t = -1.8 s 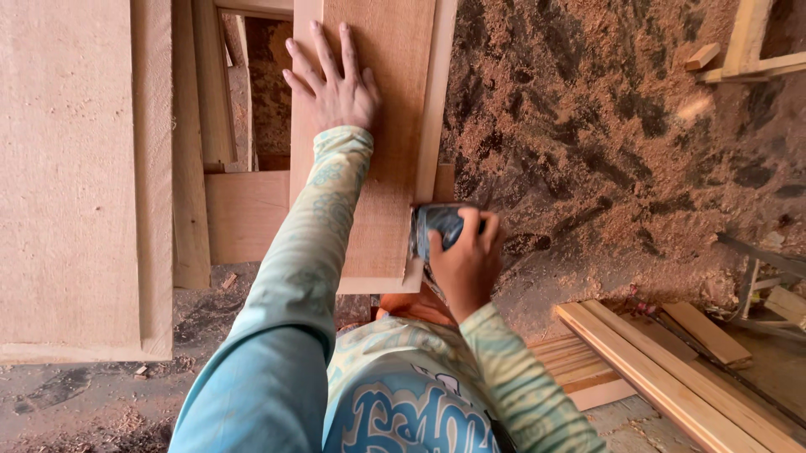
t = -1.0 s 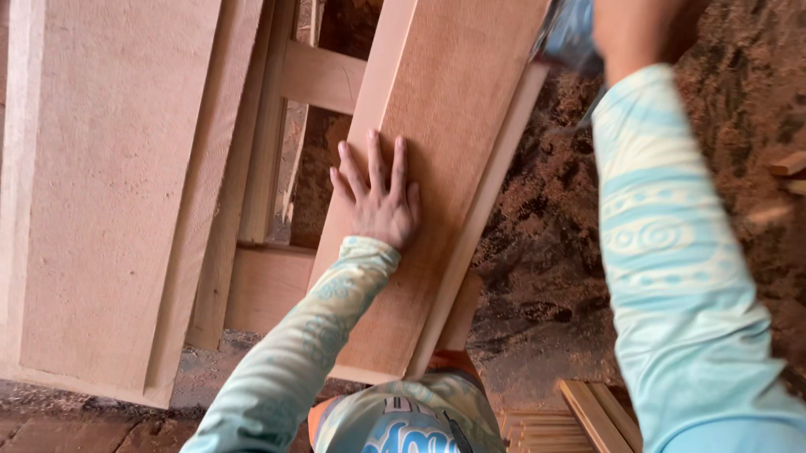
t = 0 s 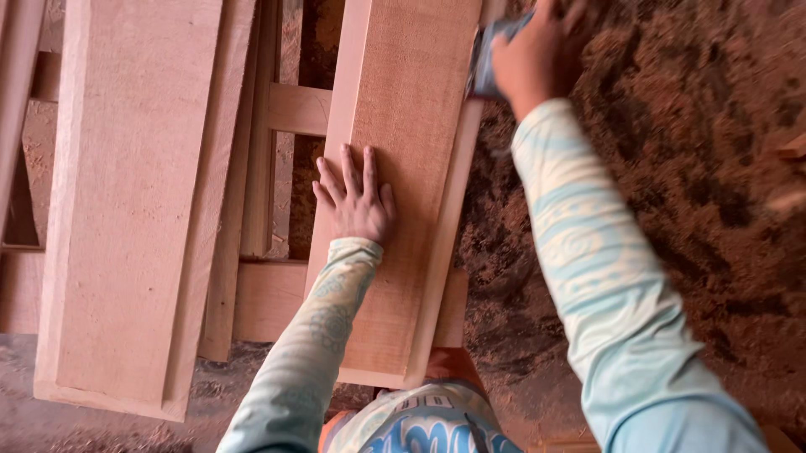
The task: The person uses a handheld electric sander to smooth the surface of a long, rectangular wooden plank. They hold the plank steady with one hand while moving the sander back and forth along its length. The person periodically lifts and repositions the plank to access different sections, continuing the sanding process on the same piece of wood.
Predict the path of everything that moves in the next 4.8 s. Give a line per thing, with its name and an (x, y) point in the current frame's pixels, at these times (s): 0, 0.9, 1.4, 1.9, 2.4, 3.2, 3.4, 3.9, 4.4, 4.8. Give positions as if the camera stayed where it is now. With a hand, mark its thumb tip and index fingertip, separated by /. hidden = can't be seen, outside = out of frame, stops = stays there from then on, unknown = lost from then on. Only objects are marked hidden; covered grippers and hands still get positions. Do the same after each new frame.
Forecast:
blue electric sander: (499, 58) (391, 383) (542, 397) (591, 357) (589, 321) (483, 388) (472, 395) (445, 405) (423, 404) (452, 413)
darker brown wooden plank: (409, 132) (409, 132) (442, 141) (455, 117) (432, 171) (67, 216) (69, 183) (29, 150) stops
pale wooden plank: (136, 176) (136, 176) (136, 176) (136, 176) (136, 176) (136, 176) (136, 176) (136, 176) (220, 119) (254, 117)
left hand: (387, 186)/(365, 145) (313, 235)/(284, 197) (377, 350)/(342, 327) (386, 253)/(372, 253) (337, 310)/(343, 305) outside outside (11, 227)/outside (134, 253)/(134, 254) (166, 260)/(176, 279)
right hand: (508, 43)/outside (390, 375)/(401, 358) (546, 403)/(583, 401) (598, 352)/(637, 356) (599, 320)/(638, 319) (493, 392)/(524, 400) (479, 406)/(512, 415) (450, 413)/(480, 423) (428, 413)/(461, 420) (460, 423)/(492, 427)

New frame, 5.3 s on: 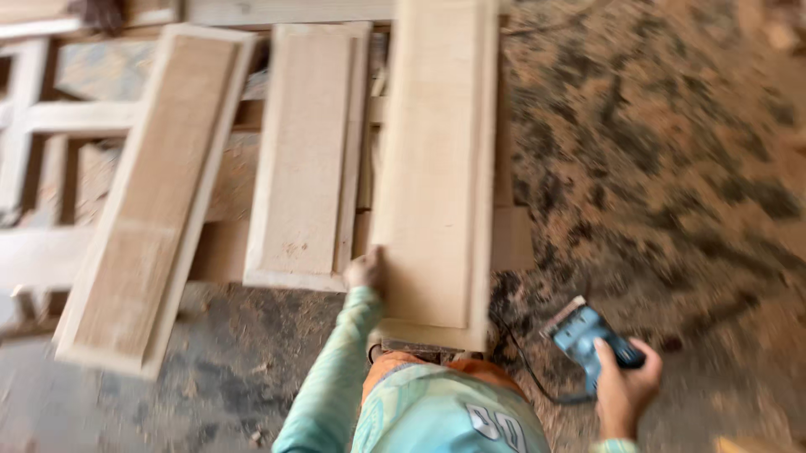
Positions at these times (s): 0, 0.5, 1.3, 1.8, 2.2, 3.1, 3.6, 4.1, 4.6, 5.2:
blue electric sander: (588, 340) (581, 294) (499, 294) (508, 236) (529, 126) (522, 135) (518, 139) (498, 261) (498, 269) (512, 262)
pale wooden plank: (437, 157) (453, 131) (465, 148) stops
left hand: (382, 247)/(377, 264) (408, 226)/(403, 243) (446, 183)/(413, 156) (448, 173)/(418, 145) (453, 173)/(425, 142) (460, 179)/(430, 149) (448, 184)/(420, 156) (434, 175)/(391, 155) (445, 173)/(403, 152) (451, 163)/(406, 141)
right hand: (601, 345)/(631, 347) (585, 292)/(621, 276) (511, 322)/(503, 287) (508, 260)/(509, 233) (530, 147)/(536, 118) unknown

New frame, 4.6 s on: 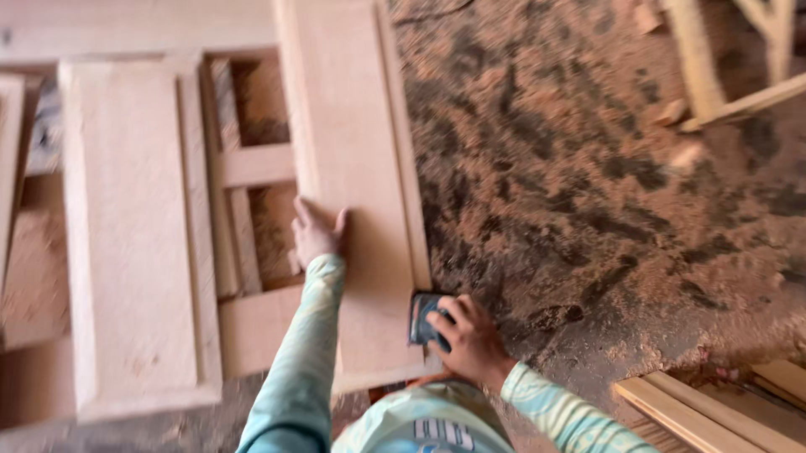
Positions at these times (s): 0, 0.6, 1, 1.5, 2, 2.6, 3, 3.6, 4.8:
blue electric sander: (431, 321) (443, 304) (435, 285) (418, 154) (400, 7) (400, 39) (416, 190) (427, 227) outside
left hand: (348, 213)/(292, 201) (350, 207)/(291, 194) (359, 195)/(312, 175) (361, 181)/(311, 159) (362, 172)/(312, 150) (347, 189)/(298, 167) (353, 187)/(307, 170) (356, 174)/(307, 158) (363, 163)/(314, 145)
right hand: (432, 347)/(432, 319) (448, 333)/(442, 307) (437, 313)/(432, 287) (422, 175)/(421, 145) (403, 20)/outside (397, 43)/(394, 10) (418, 211)/(410, 180) (432, 250)/(428, 225) outside

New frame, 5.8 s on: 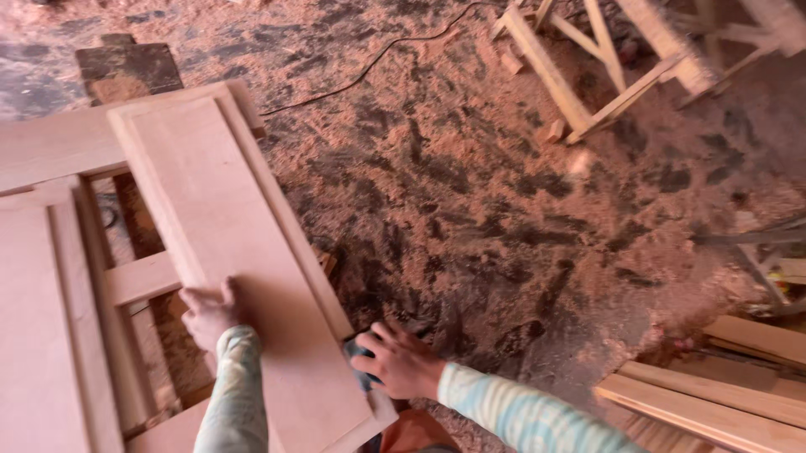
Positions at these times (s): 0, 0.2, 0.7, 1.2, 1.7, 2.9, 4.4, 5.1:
blue electric sander: (361, 361) (381, 364) (352, 326) (314, 230) (295, 185) (329, 249) (289, 135) (347, 283)
left hand: (234, 279)/(184, 290) (244, 277)/(195, 286) (242, 258)/(186, 271) (247, 251)/(185, 264) (247, 254)/(187, 268) (252, 250)/(192, 261) (257, 244)/(197, 257) (255, 257)/(195, 270)
right hand: (373, 381)/(360, 363) (385, 394)/(378, 372) (361, 351)/(347, 326) (326, 250)/(315, 223) (309, 200)/(293, 170) (331, 236)/(342, 223) (287, 122)/(298, 83) (347, 297)/(355, 258)

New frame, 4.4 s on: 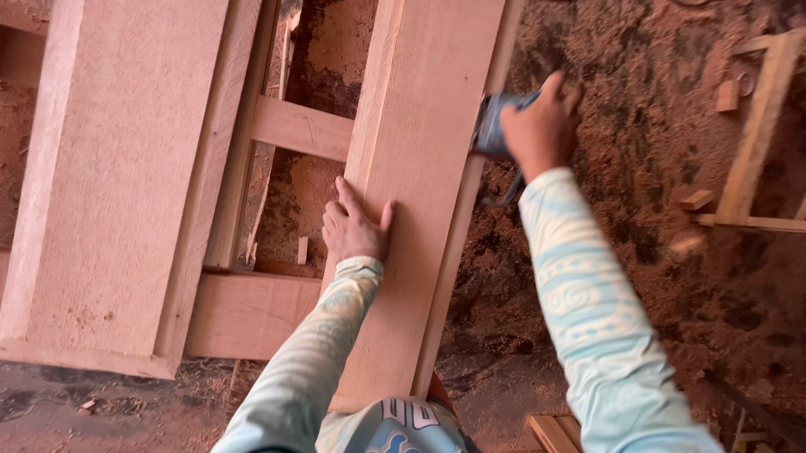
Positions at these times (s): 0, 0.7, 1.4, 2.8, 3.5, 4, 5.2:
blue electric sander: (504, 125) (451, 312) (499, 125) outside (467, 201) (429, 406) (416, 422)
left hand: (393, 205)/(334, 181) (384, 217)/(326, 195) (389, 207)/(332, 183) (391, 199)/(333, 177) (377, 203)/(316, 186) (364, 210)/(300, 195) (360, 211)/(295, 196)
right hand: (515, 114)/(561, 77) (441, 322)/(476, 299) (493, 119)/(547, 82) outside (462, 205)/(501, 172) (417, 420)/(448, 404) (407, 434)/(438, 421)

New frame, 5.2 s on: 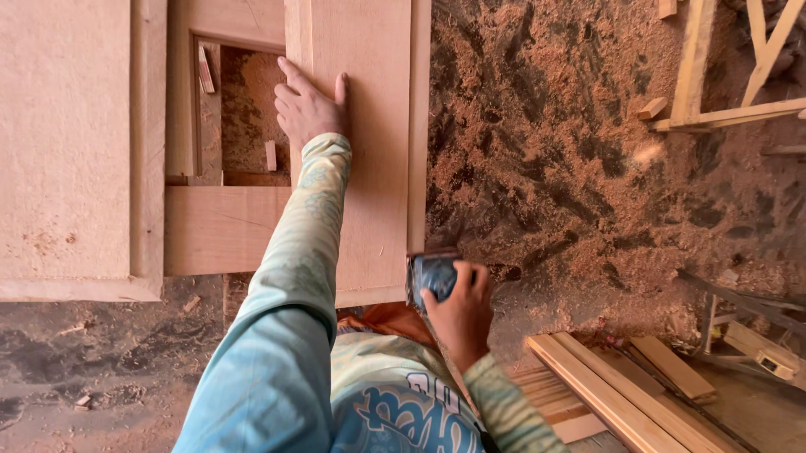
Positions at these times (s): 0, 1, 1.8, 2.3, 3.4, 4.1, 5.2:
blue electric sander: (433, 278) (432, 236) (431, 262) (436, 176) (440, 181) (440, 87) (439, 32)
left hand: (344, 77)/(276, 62) (346, 76)/(279, 60) (346, 73)/(275, 55) (345, 69)/(277, 52) (348, 72)/(279, 53) (350, 66)/(282, 46) (343, 65)/(276, 50)
right hand: (426, 293)/(454, 270) (424, 244)/(452, 223) (423, 278)/(453, 250) (428, 193)/(459, 158) (433, 197)/(465, 164) (438, 97)/(468, 57) (437, 38)/outside

